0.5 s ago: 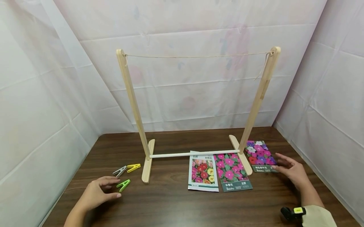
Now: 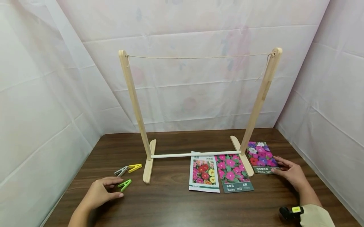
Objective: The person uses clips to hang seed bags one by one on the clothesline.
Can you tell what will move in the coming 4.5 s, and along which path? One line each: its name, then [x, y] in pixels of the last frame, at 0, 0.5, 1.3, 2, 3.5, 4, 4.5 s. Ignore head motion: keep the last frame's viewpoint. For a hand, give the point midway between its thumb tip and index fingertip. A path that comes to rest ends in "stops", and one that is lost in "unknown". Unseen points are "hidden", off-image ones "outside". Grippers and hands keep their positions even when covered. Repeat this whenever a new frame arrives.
green clothespin: [125, 185] [125, 185] [125, 184] [125, 184] [128, 180] [129, 178] [130, 177]
purple, pink and white petunia seed packet: [263, 158] [262, 157] [262, 159] [261, 160] [264, 157] [270, 154] [274, 152]
left hand: [118, 189] [119, 189] [120, 188] [120, 188] [121, 183] [122, 181] [122, 180]
right hand: [269, 164] [268, 165] [270, 165] [271, 166] [273, 163] [279, 165] [283, 165]

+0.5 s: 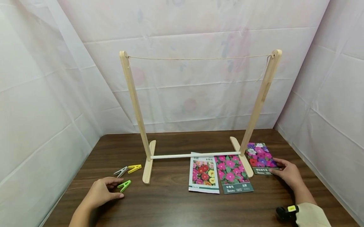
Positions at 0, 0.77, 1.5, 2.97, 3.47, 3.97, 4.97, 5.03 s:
green clothespin: [125, 185] [125, 185] [125, 185] [127, 181] [129, 179] [130, 177] [140, 173] [140, 172]
purple, pink and white petunia seed packet: [262, 158] [262, 160] [261, 161] [264, 158] [269, 155] [273, 153] [257, 151] [255, 151]
left hand: [118, 189] [120, 189] [120, 189] [120, 183] [122, 182] [122, 181] [132, 174] [133, 173]
right hand: [268, 166] [270, 166] [271, 167] [273, 164] [278, 166] [283, 166] [265, 162] [264, 162]

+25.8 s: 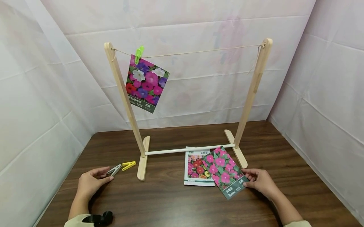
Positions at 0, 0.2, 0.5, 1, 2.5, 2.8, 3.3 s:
gray clothespin: [115, 170] [115, 170] [113, 170] [115, 169] [124, 163] [128, 161] [133, 156]
pink periwinkle seed packet: [225, 172] [225, 172] [227, 171] [228, 170] [240, 151] [237, 150] [235, 146]
left hand: [106, 174] [105, 174] [104, 174] [104, 172] [113, 167] [116, 165] [120, 159]
right hand: [239, 179] [238, 179] [239, 180] [240, 178] [249, 167] [247, 165] [245, 162]

